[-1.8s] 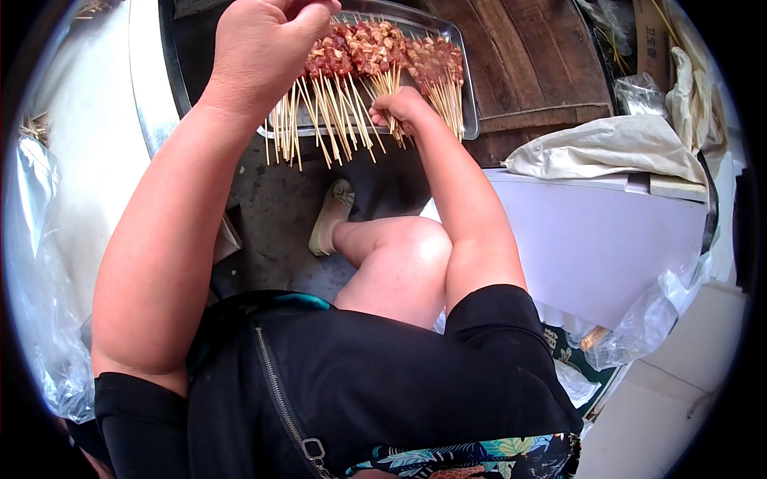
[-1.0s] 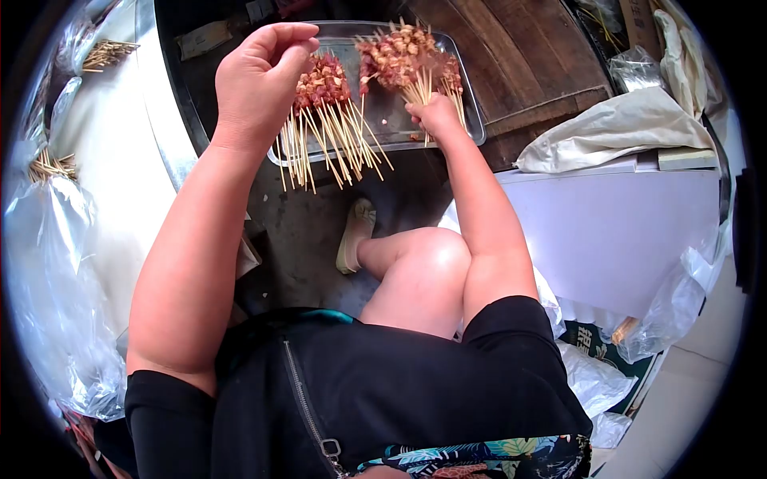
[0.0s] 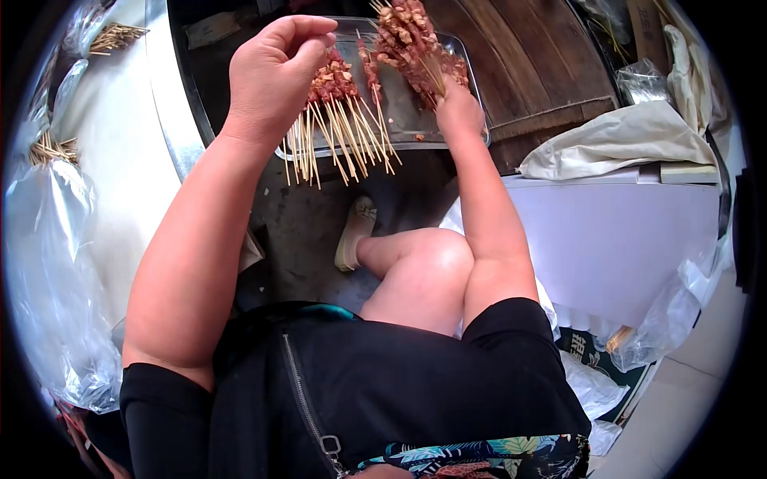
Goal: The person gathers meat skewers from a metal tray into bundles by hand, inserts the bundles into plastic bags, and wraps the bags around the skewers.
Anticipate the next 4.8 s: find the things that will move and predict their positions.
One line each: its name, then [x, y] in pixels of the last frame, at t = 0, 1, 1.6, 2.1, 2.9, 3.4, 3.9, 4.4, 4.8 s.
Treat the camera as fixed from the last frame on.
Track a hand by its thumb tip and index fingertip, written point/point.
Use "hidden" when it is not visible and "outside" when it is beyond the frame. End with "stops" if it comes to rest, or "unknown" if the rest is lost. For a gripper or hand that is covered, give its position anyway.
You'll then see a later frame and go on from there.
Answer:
bundle of meat skewers: [413, 46] [419, 49] [415, 55] [459, 52] [442, 77] [466, 63] [513, 0] [71, 206] hidden
left hand: [322, 37]/[331, 23] [324, 36]/[331, 23] [320, 35]/[330, 23] [324, 35]/[331, 22] [322, 38]/[331, 26] [329, 39]/[337, 26] [431, 234]/[391, 79] [176, 294]/[129, 226] [194, 467]/[133, 438]
right hand: [443, 92]/[441, 80] [460, 98]/[455, 76] [437, 104]/[437, 86] [455, 99]/[461, 92] [439, 135]/[478, 104] [465, 114]/[482, 103] [416, 160]/[458, 103] [123, 295]/[105, 231] [158, 408]/[135, 392]

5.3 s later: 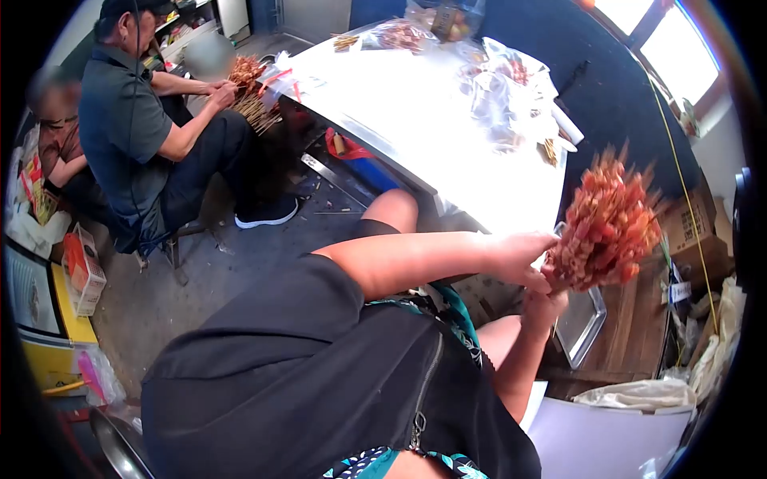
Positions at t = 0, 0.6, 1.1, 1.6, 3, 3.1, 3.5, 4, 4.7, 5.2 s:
bundle of meat skewers: [603, 230] [587, 214] [559, 203] [559, 181] [566, 188] [565, 187] [555, 156] [550, 176] [600, 239] [613, 253]
clear plastic bag: [437, 126] [441, 114] [443, 115] [451, 122] [463, 136] [460, 134] [449, 130] [449, 117] [495, 140] [556, 107]
left hand: [545, 285]/[562, 248] [442, 152]/[442, 148] [447, 154]/[443, 145] [447, 155]/[444, 145] [452, 154]/[448, 141] [452, 154]/[448, 141] [452, 153]/[446, 139] [450, 154]/[446, 142] [471, 207]/[507, 212] [536, 29]/[518, 2]
right hand: [537, 272]/[544, 263] [652, 204]/[653, 205] [598, 166]/[603, 168] [611, 152]/[613, 155] [627, 203]/[629, 200] [611, 226]/[617, 219] [528, 208]/[534, 204] [527, 223]/[534, 219] [535, 282]/[542, 281] [535, 294]/[543, 291]

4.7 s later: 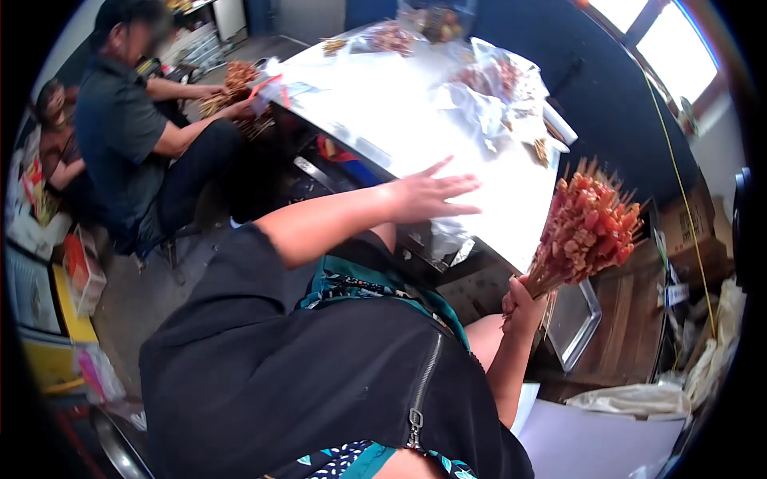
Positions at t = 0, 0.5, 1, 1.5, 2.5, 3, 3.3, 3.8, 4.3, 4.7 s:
bundle of meat skewers: [582, 234] [593, 245] [572, 262] [534, 277] [520, 274] [543, 267] [565, 255] [600, 251] [629, 280] [552, 254]
clear plastic bag: [473, 138] [524, 101] [491, 175] [495, 168] [547, 238] [556, 260] [582, 256] [606, 255] [624, 274] [573, 268]
left hand: [445, 202]/[480, 206] [505, 24]/outside [448, 176]/[409, 127] [462, 148]/[466, 140] [509, 201]/[509, 215] [488, 271]/[512, 264] [542, 360]/[551, 359] [533, 277]/[542, 231] [489, 300]/[515, 280] [473, 305]/[488, 296]
right hand: [515, 278]/[523, 277] [513, 289]/[520, 287] [502, 305]/[512, 302] [485, 325]/[496, 318] [481, 320]/[494, 311] [492, 321]/[497, 320] [497, 303]/[494, 305] [527, 332]/[527, 323] [546, 313]/[540, 307] [515, 330]/[497, 314]

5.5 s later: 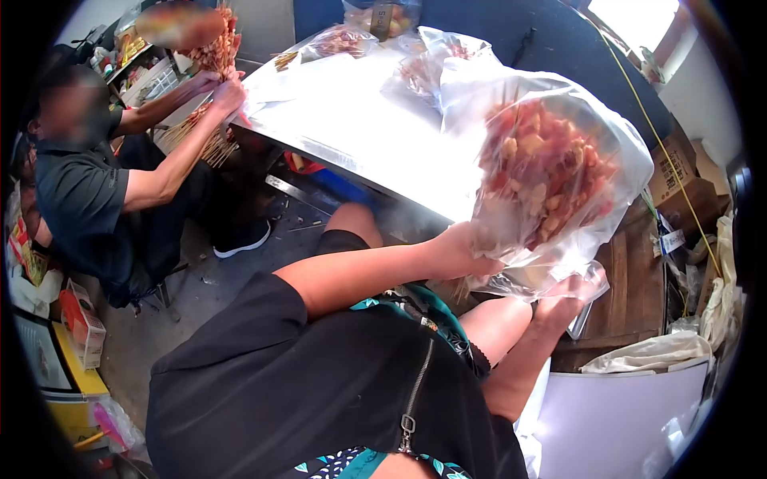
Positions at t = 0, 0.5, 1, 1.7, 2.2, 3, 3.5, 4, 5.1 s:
bundle of meat skewers: [539, 180] [506, 124] [528, 236] [462, 192] [463, 194] [447, 196] [444, 187] [476, 181] [475, 179]
clear plastic bag: [545, 174] [502, 123] [511, 238] [474, 183] [471, 185] [456, 191] [452, 183] [482, 178] [481, 178]
left hand: [500, 263]/[496, 257] [466, 205]/[463, 176] [495, 133]/[510, 117] [445, 252]/[435, 242] [482, 227]/[483, 216] [468, 250]/[462, 252] [456, 241]/[458, 244] [472, 243]/[471, 237] [394, 232]/[394, 215]
right hand: [579, 270]/[594, 257] [512, 303]/[504, 284] [564, 103]/[565, 109] [451, 226]/[452, 214] [460, 229]/[455, 226] [496, 238]/[488, 244] [470, 257]/[471, 246] [440, 242]/[448, 251] [617, 472]/[620, 477]

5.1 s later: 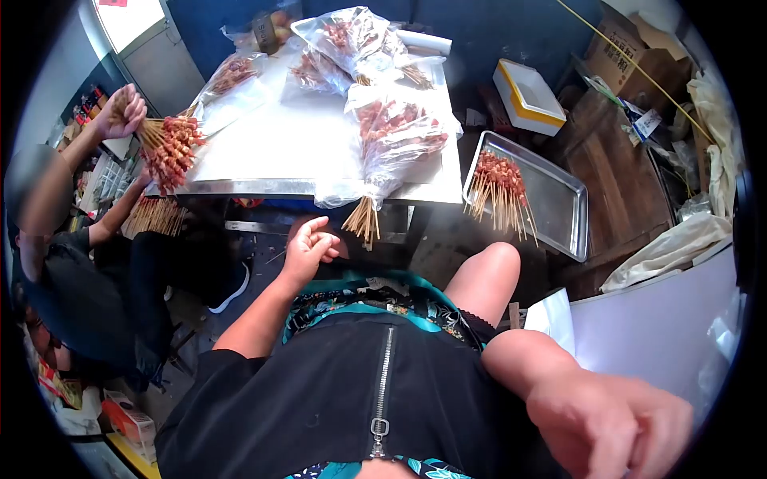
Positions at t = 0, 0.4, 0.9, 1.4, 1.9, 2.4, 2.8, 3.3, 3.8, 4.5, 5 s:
clear plastic bag: hidden hidden [556, 333] [554, 331] [517, 318] [444, 271] [410, 271] [388, 308] [230, 320] [278, 251] [274, 253]
left hand: [327, 235]/[324, 217] [350, 257]/[352, 240] [352, 259]/[355, 246] [360, 260]/[364, 249] [380, 274]/[382, 275] [421, 259]/[437, 253] [437, 258]/[437, 259] [349, 278]/[335, 275] [204, 322]/[160, 256] [330, 263]/[336, 246] [322, 260]/[328, 250]
right hand: outside [490, 400]/[464, 393] [541, 330]/[554, 329] [531, 336]/[534, 341] [515, 318]/[521, 316] [494, 235]/[474, 219] [479, 251]/[487, 251] [492, 283]/[474, 294] [296, 271]/[308, 290] [349, 65]/[368, 61] [361, 79]/[368, 76]

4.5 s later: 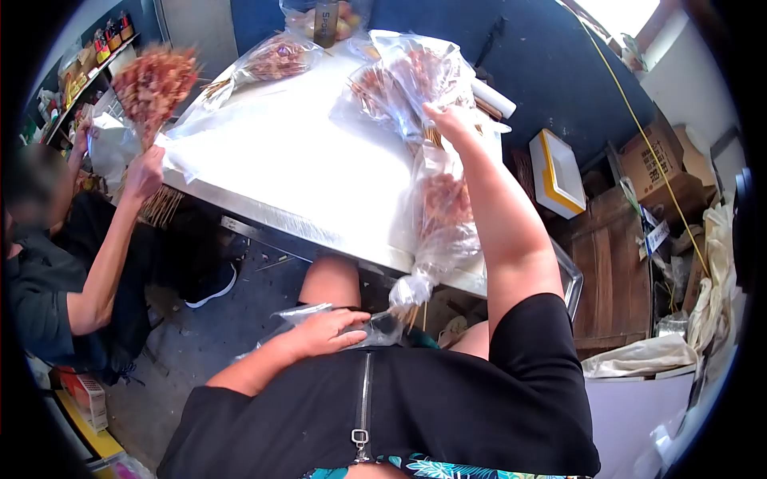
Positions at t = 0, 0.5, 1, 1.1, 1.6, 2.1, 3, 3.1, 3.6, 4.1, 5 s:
bundle of meat skewers: [446, 216] [446, 216] [446, 216] [446, 216] [457, 225] [486, 234] [485, 236] [486, 235] [476, 235] [499, 230] [614, 223]
clear plastic bag: [446, 218] [446, 218] [446, 218] [446, 218] [462, 229] [491, 232] [487, 232] [482, 241] [479, 241] [505, 233] [627, 219]
clear plastic bag: [318, 326] [307, 319] [307, 316] [331, 325] [402, 358] [402, 358] [402, 358] [402, 358] [402, 358] [414, 352] [619, 271]
bagged bundle of meat skewers: [425, 74] [423, 75] [437, 46] [456, 41] [553, 142] [438, 235] [427, 215] [447, 211] [468, 233] [490, 248] [530, 359]
left hand: [363, 336]/[367, 314] [351, 327]/[355, 313] [351, 318]/[357, 308] [346, 302]/[356, 298] [457, 319]/[456, 311] [441, 291]/[443, 290] [444, 303]/[447, 273] [461, 306]/[463, 272] [477, 295]/[467, 291] [425, 339]/[437, 275] [633, 148]/[623, 121]
right hand: [426, 110]/[443, 110] [428, 126]/[434, 125] [436, 93]/[444, 79] [450, 88]/[462, 70] [526, 239]/[556, 192] [447, 303]/[474, 263] [464, 281]/[461, 266] [461, 283]/[448, 271] [464, 320]/[469, 278] [466, 326]/[472, 287] [480, 389]/[523, 371]

